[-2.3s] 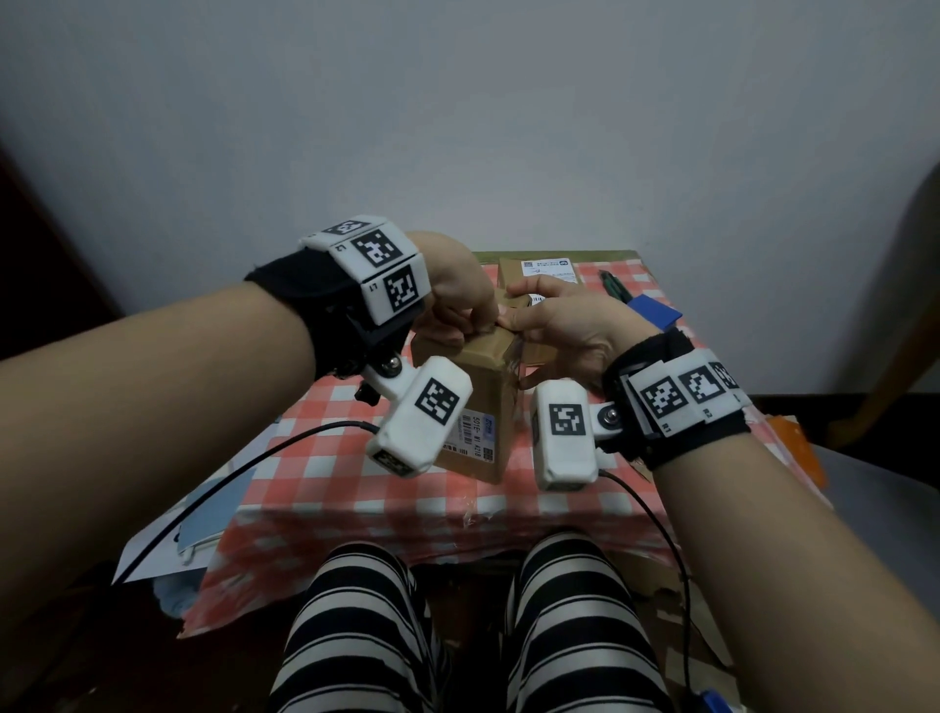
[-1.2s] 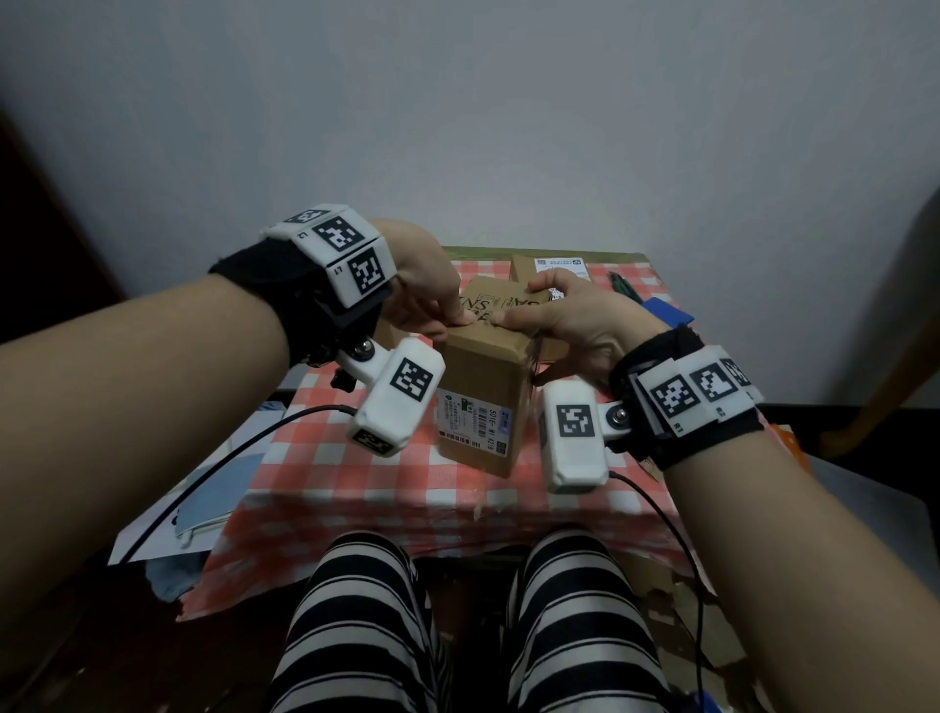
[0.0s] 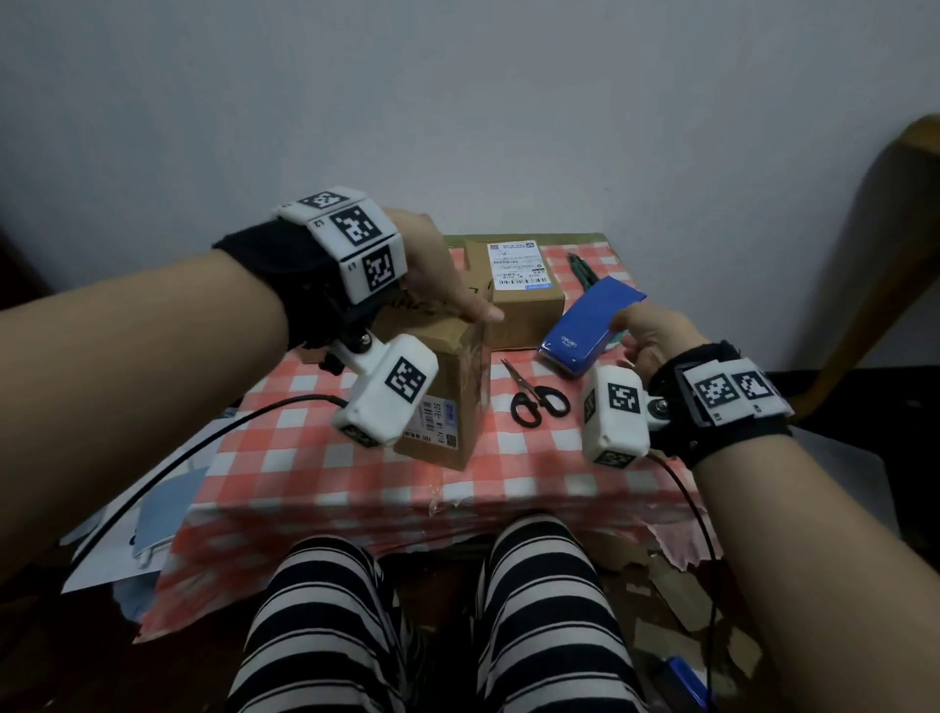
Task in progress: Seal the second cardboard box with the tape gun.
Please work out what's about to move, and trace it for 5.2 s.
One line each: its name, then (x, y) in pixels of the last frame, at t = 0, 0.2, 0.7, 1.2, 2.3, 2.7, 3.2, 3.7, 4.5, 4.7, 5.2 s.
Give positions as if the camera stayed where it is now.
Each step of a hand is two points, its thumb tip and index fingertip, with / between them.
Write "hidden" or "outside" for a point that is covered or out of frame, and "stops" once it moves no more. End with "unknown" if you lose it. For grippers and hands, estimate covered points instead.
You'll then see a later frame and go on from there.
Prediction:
blue tape gun: (590, 323) (590, 323) (601, 312) (591, 304) (599, 128) (520, 114) (491, 147) (473, 152) (451, 144) (480, 148) (455, 188)
left hand: (505, 306)/(426, 265) (486, 324)/(444, 261) (549, 290)/(481, 260) (558, 245)/(510, 246) (513, 230)/(500, 216) (469, 238)/(482, 229) (445, 247)/(452, 237) (436, 255)/(439, 245) (393, 237)/(385, 229) (414, 234)/(408, 231) (402, 292)/(400, 293)
right hand: (611, 332)/(615, 325) (631, 338)/(635, 333) (590, 325)/(609, 329) (582, 327)/(588, 332) (604, 172)/(573, 177) (567, 143)/(538, 163) (525, 170)/(558, 154) (503, 153)/(517, 148) (491, 148)/(530, 130) (525, 144)/(556, 138) (481, 179)/(520, 156)

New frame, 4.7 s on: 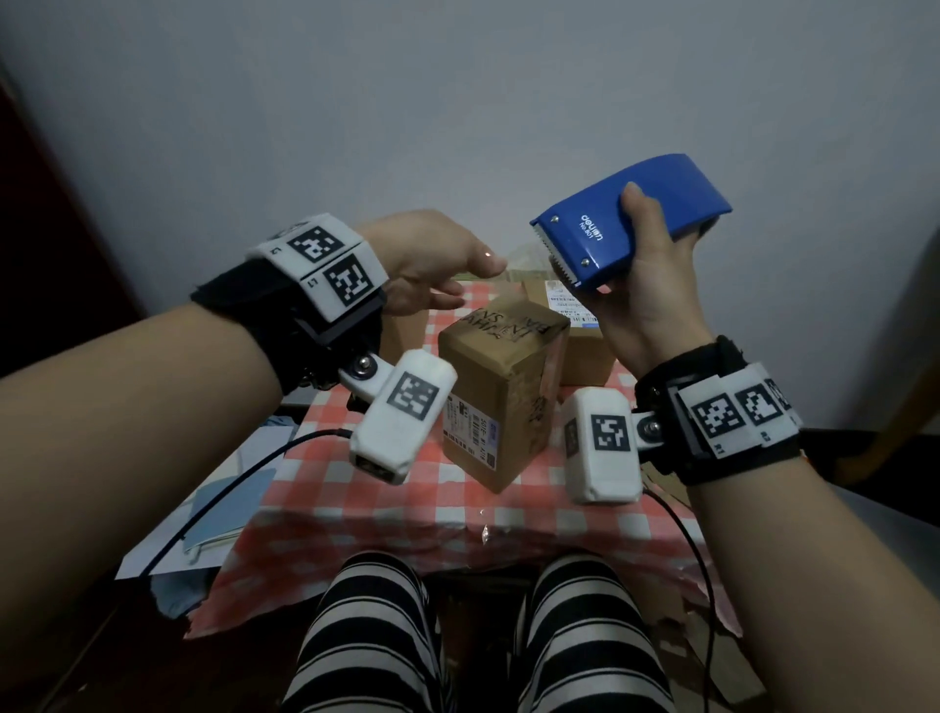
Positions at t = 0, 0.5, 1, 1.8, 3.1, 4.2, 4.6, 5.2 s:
blue tape gun: (629, 218) (589, 244) (564, 237) (553, 250) (558, 254) (563, 248) (565, 252) (573, 256)
left hand: (501, 273)/(497, 270) (482, 324)/(482, 325) (473, 334)/(470, 335) (476, 344)/(452, 349) (482, 366)/(490, 347) (474, 357)/(502, 328) (479, 357)/(510, 326) (476, 357)/(508, 334)
right hand: (614, 199)/(639, 193) (567, 226)/(601, 207) (539, 227)/(570, 203) (530, 235)/(558, 208) (523, 249)/(570, 220) (525, 246)/(573, 211) (532, 235)/(574, 212) (545, 243)/(561, 234)

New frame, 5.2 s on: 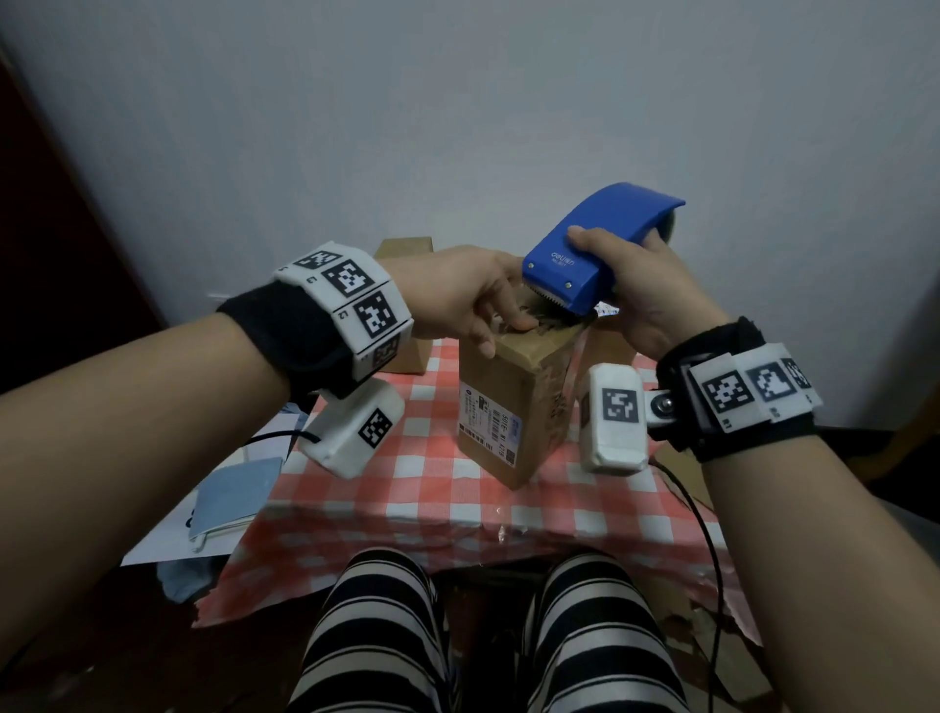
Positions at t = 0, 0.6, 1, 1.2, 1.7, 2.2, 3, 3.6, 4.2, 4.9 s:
brown BAHA cardboard box: (517, 394) (521, 386) (518, 393) (521, 392) (523, 389) (522, 384) (527, 384) (527, 388) (540, 387) (545, 385)
blue tape gun: (602, 244) (620, 234) (618, 221) (618, 212) (619, 218) (627, 214) (629, 212) (607, 192) (697, 205) (661, 361)
left hand: (497, 351)/(530, 327) (503, 351)/(534, 327) (497, 356)/(546, 315) (494, 351)/(549, 311) (501, 349)/(546, 316) (499, 349)/(567, 289) (503, 355)/(571, 305) (513, 350)/(572, 300) (507, 360)/(598, 305) (506, 363)/(591, 298)
right hand: (572, 230)/(589, 221) (599, 210)/(619, 203) (588, 216)/(619, 180) (584, 210)/(617, 169) (599, 198)/(614, 187) (609, 198)/(619, 187) (608, 205)/(623, 182) (573, 223)/(600, 168) (658, 228)/(684, 187) (646, 332)/(666, 335)

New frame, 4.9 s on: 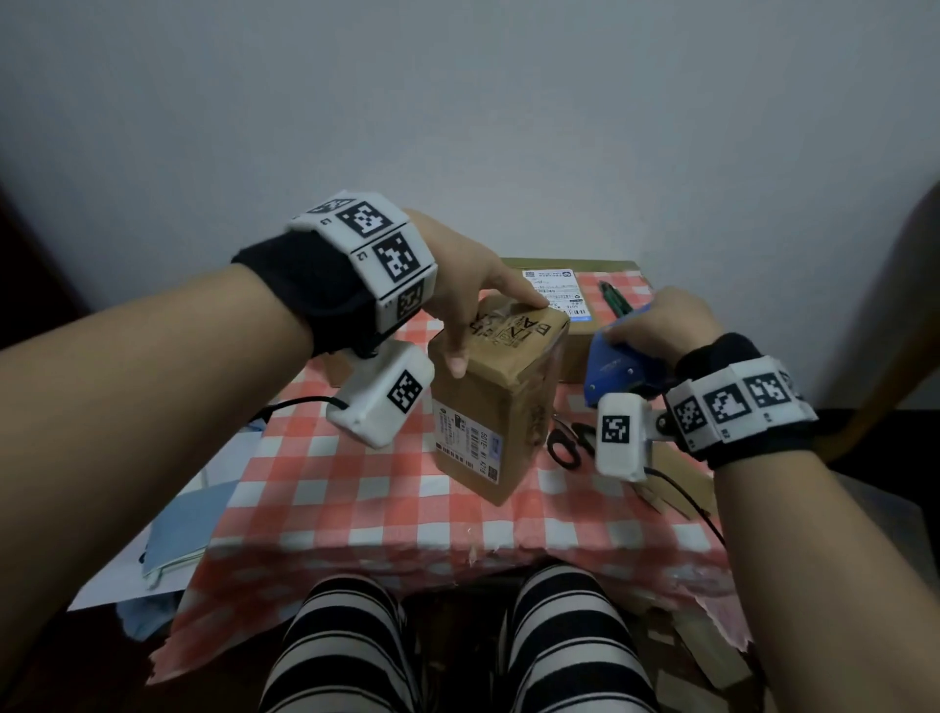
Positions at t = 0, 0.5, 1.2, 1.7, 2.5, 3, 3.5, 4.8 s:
brown BAHA cardboard box: (498, 398) (497, 398) (490, 402) (491, 400) (490, 410) (495, 410) (471, 359) (473, 371)
blue tape gun: (621, 362) (606, 392) (600, 465) stops
left hand: (453, 379)/(542, 303) (455, 378)/(540, 300) (460, 375)/(508, 297) (470, 375)/(495, 301) (459, 370)/(491, 305) (434, 383)/(486, 293) (417, 435)/(433, 323) (443, 371)/(433, 262)
right hand: (604, 334)/(625, 335) (614, 372)/(627, 383) (500, 296)/(496, 330) (545, 271)/(519, 287) (441, 370)/(492, 289) (475, 385)/(510, 285) (558, 404)/(522, 259) (518, 361)/(527, 299)

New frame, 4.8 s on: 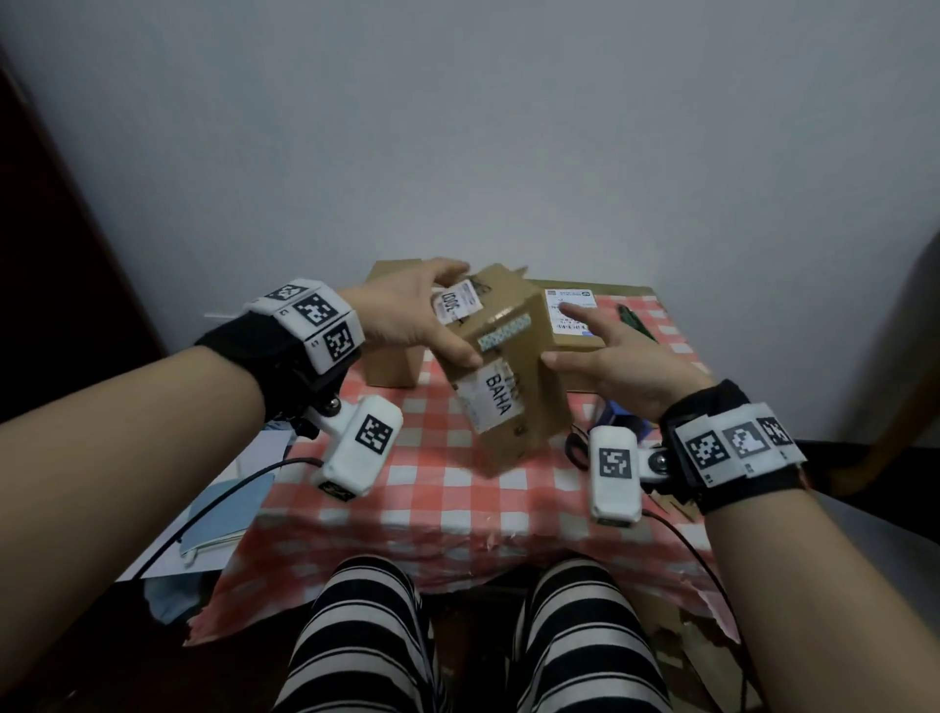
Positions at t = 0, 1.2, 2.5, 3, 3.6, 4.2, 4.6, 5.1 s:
brown BAHA cardboard box: (502, 368) (534, 404) (475, 405) (487, 412) (496, 414) (499, 413) (502, 415) (514, 417)
left hand: (479, 364)/(472, 273) (500, 348)/(515, 332) (486, 381)/(453, 307) (499, 395)/(492, 352) (523, 404)/(490, 364) (530, 388)/(492, 365) (534, 404)/(491, 368) (526, 411)/(511, 404)
right hand: (542, 361)/(551, 309) (563, 346)/(542, 364) (546, 434)/(525, 346) (553, 393)/(530, 364) (542, 393)/(525, 362) (538, 401)/(524, 364) (538, 398)/(524, 362) (643, 362)/(649, 348)

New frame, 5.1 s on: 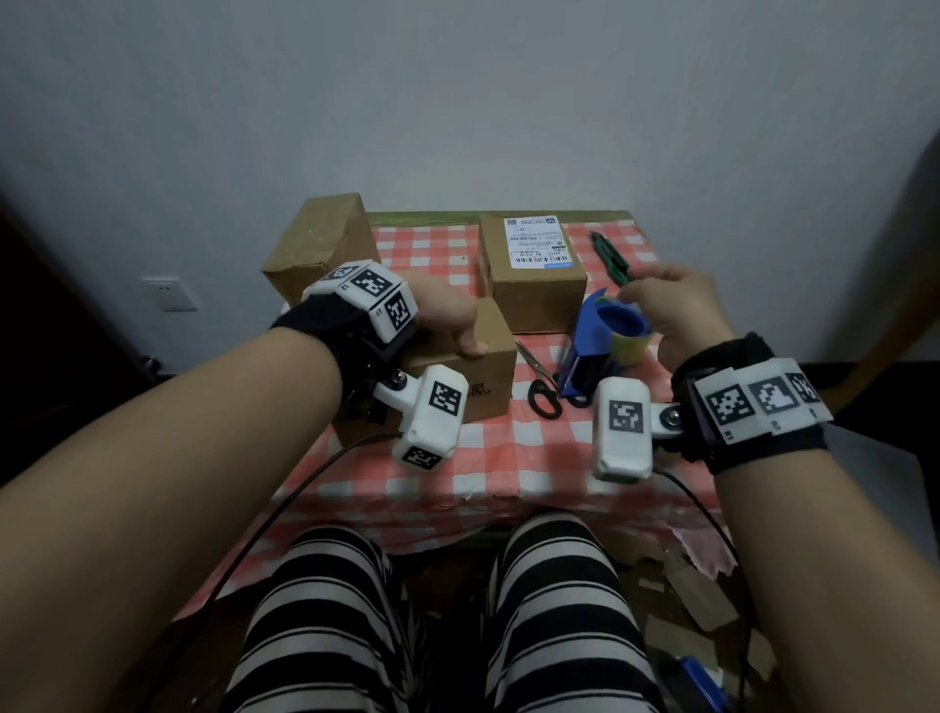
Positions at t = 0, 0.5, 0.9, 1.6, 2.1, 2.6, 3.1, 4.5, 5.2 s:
brown BAHA cardboard box: (463, 368) (456, 361) (460, 365) (451, 374) (451, 374) (451, 374) (451, 374) (442, 373) (436, 376)
blue tape gun: (605, 341) (594, 338) (617, 296) (601, 241) (601, 238) (598, 258) (603, 247) (571, 301) (554, 315)
left hand: (476, 360)/(461, 353) (478, 366)/(459, 359) (472, 349)/(461, 328) (532, 280)/(527, 282) (534, 287)/(539, 286) (525, 313)/(529, 298) (472, 316)/(480, 306) (443, 341)/(438, 316) (435, 342)/(433, 319)
right hand: (609, 294)/(617, 276) (551, 329)/(585, 331) (613, 276)/(621, 278) (604, 217)/(590, 225) (602, 214)/(582, 213) (591, 221)/(580, 233) (601, 205)/(601, 220) (531, 280)/(571, 274) (520, 292)/(549, 282)

